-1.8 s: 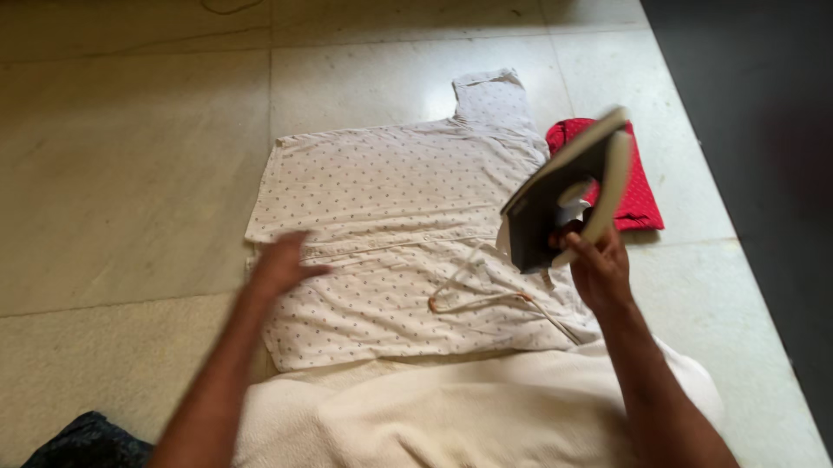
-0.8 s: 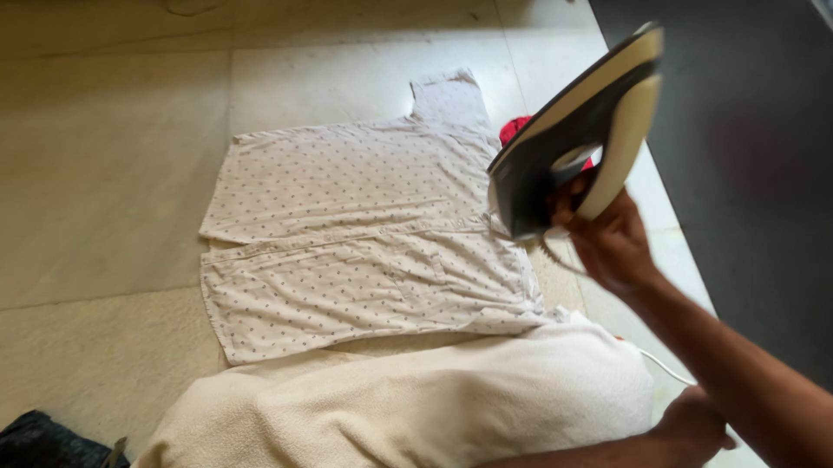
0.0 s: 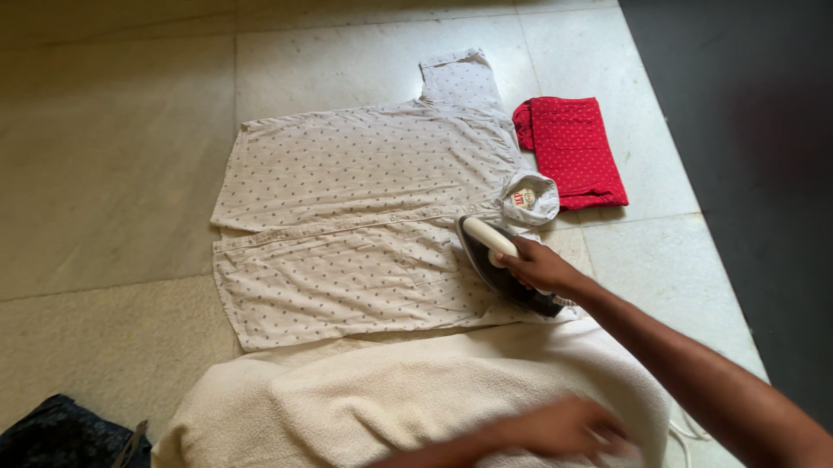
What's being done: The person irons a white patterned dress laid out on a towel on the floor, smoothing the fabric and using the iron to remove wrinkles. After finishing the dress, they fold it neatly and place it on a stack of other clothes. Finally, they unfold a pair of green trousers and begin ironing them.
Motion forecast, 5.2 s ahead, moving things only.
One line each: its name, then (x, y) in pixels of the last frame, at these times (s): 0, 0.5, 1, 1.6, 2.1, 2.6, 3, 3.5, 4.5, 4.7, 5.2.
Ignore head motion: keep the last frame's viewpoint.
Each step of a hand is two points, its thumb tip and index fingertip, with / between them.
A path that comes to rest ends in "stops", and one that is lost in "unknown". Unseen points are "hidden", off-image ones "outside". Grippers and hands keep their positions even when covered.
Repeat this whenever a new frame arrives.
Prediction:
black and white clothes iron: (505, 263) (470, 250) (421, 239) (384, 241) (326, 250) (285, 249) (277, 263) (320, 296) (476, 284) (498, 281) (608, 251)
white patterned shirt: (380, 221) (380, 221) (380, 221) (371, 218) (364, 211) stops
left hand: (582, 363)/(592, 352) (458, 348)/(476, 325) (380, 324)/(382, 321) (238, 356)/(244, 350) (245, 320)/(228, 269) (223, 345)/(205, 264) (222, 348)/(202, 265) (221, 349)/(203, 266) (223, 350)/(201, 266) (223, 351)/(201, 267) (402, 239)/(393, 231)
right hand: (498, 258)/(502, 257) (450, 241)/(466, 237) (405, 237)/(423, 232) (355, 241)/(380, 236) (291, 252)/(320, 246) (247, 254)/(276, 246) (241, 282)/(263, 264) (297, 320)/(313, 301) (459, 298)/(469, 282) (485, 293)/(493, 276) (624, 251)/(616, 245)

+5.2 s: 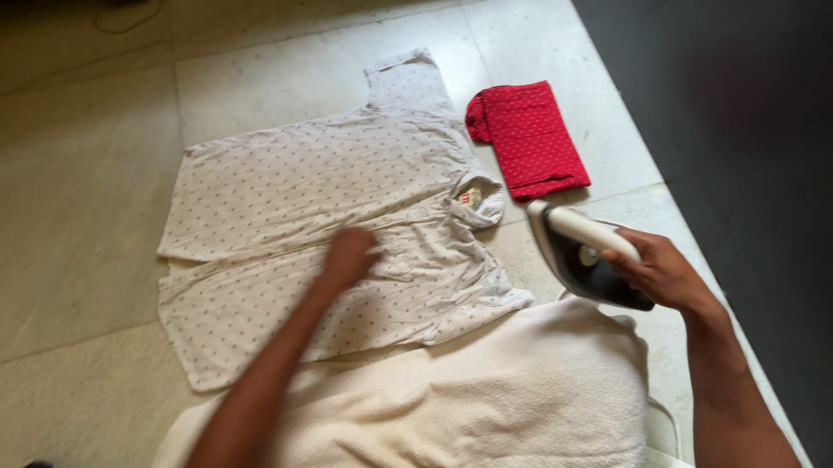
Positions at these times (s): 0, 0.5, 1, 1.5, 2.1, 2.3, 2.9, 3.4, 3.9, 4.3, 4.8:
black and white clothes iron: (586, 255) (636, 242) (588, 232) (496, 241) (494, 224) (495, 231) (501, 246) (506, 263) (513, 271) (492, 237) (495, 255)
white patterned shirt: (338, 231) (341, 227) (357, 230) stops
left hand: (381, 257)/(370, 250) (498, 187)/(493, 186) (511, 305)/(499, 296) (520, 334)/(534, 322) (522, 338)/(530, 322) (521, 338)/(529, 321) (521, 338)/(524, 323) (522, 336)/(526, 324) (522, 337)/(523, 328) (520, 336)/(526, 322) (493, 305)/(492, 293)
right hand: (601, 255)/(593, 247) (676, 250)/(649, 255) (606, 224)/(600, 243) (475, 251)/(494, 239) (474, 228)/(492, 221) (477, 236)/(496, 227) (481, 258)/(499, 246) (488, 277)/(506, 262) (498, 288)/(511, 270) (472, 246)/(489, 235) (484, 246)/(494, 244)

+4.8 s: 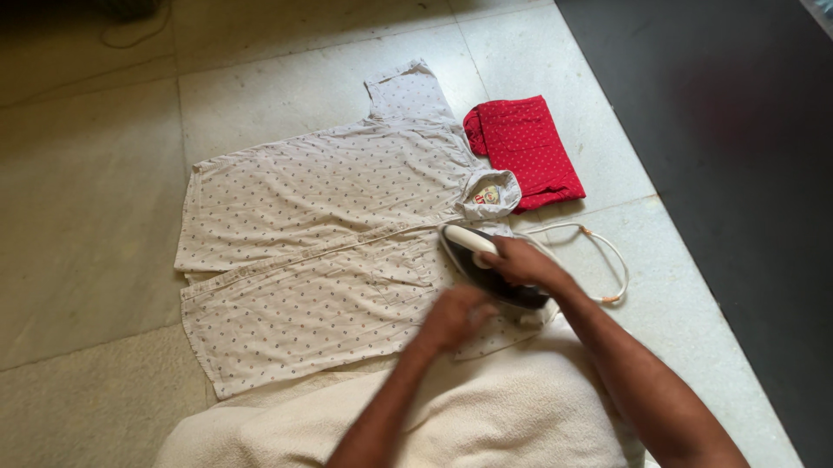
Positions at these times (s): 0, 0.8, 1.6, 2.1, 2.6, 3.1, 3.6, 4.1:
black and white clothes iron: (489, 264) (446, 256) (438, 247) (404, 280) (392, 250) (360, 296) (345, 276) (344, 264)
left hand: (488, 314)/(487, 302) (469, 357)/(444, 297) (475, 353)/(478, 317) (476, 353)/(478, 337) (476, 356)/(480, 343) (430, 406)/(415, 371) (425, 399)/(398, 353) (368, 381)/(364, 354)
right hand: (478, 255)/(489, 253) (428, 236)/(445, 244) (427, 233)/(429, 228) (389, 262)/(396, 254) (380, 227)/(388, 228) (350, 287)/(350, 270) (331, 263)/(335, 249) (331, 253)/(334, 234)

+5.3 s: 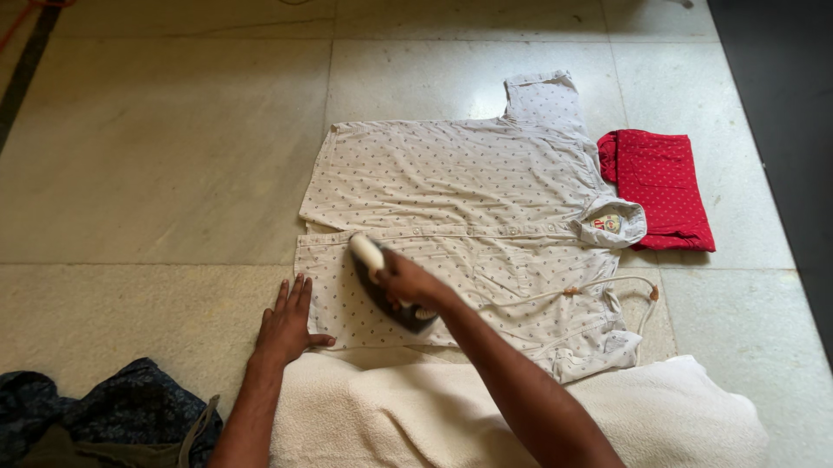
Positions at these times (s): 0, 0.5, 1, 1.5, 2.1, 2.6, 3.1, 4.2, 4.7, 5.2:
black and white clothes iron: (388, 283) (346, 268) (383, 289) (458, 310) (541, 318) (596, 325) (665, 330) (596, 303) (631, 293) (674, 304)
left hand: (333, 346)/(308, 280) (332, 350)/(308, 280) (331, 351)/(304, 278) (329, 351)/(304, 276) (329, 351)/(301, 277) (328, 351)/(301, 277) (327, 349)/(299, 276) (608, 392)/(596, 363) stops
right hand: (377, 273)/(377, 248) (329, 257)/(337, 250) (367, 284)/(371, 275) (454, 334)/(443, 310) (550, 338)/(546, 322) (611, 342)/(607, 330) (669, 348)/(671, 333) (586, 307)/(602, 295) (612, 285)/(632, 277) (656, 287)/(676, 292)

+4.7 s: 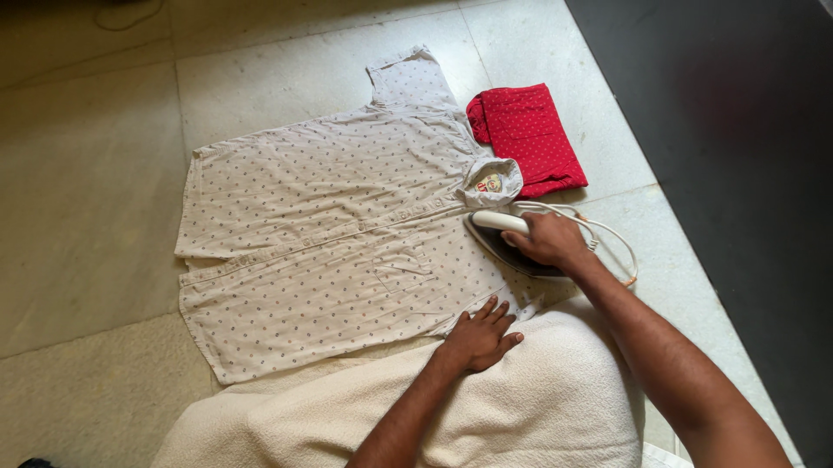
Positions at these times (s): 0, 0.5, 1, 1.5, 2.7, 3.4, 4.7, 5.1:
black and white clothes iron: (523, 242) (562, 242) (518, 255) (540, 251) (515, 254) (522, 268) (556, 253) (514, 244)
left hand: (520, 337)/(512, 316) (521, 334)/(513, 315) (521, 336)/(512, 313) (522, 337)/(513, 315) (523, 338)/(515, 309) (509, 194)/(504, 184) (516, 309)/(532, 293) (512, 310)/(526, 298)
right hand: (504, 238)/(523, 226) (543, 231)/(563, 231) (516, 254)/(516, 239) (532, 243)/(539, 234) (518, 253)/(524, 241) (513, 280)/(519, 266) (549, 247)/(555, 234) (511, 237)/(519, 230)

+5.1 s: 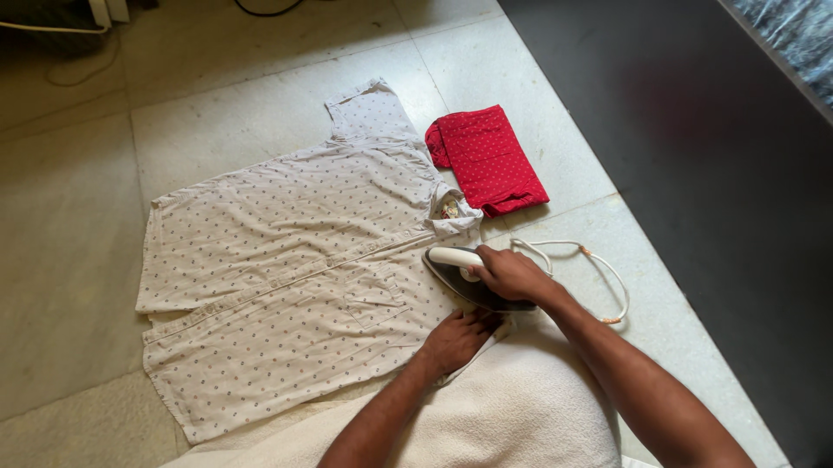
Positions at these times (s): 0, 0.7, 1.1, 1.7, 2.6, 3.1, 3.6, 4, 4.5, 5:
black and white clothes iron: (476, 276) (519, 268) (494, 250) (382, 224) (412, 197) (415, 191) (547, 174) (641, 201) (592, 250) (580, 249)
left hand: (484, 341)/(497, 327) (485, 340)/(501, 319) (361, 271)/(359, 246) (217, 285)/(177, 267) (220, 287)/(180, 270) (222, 285)/(182, 268) (257, 265)/(221, 244) (525, 312)/(520, 291) (437, 326)/(439, 310) (216, 345)/(210, 333)
right hand: (473, 269)/(481, 260) (512, 255)/(520, 248) (496, 248)/(488, 220) (380, 216)/(381, 183) (411, 184)/(416, 155) (417, 176)/(421, 153) (574, 172)/(566, 176) (612, 239)/(627, 221) (575, 284)/(583, 268) (569, 287)/(575, 268)

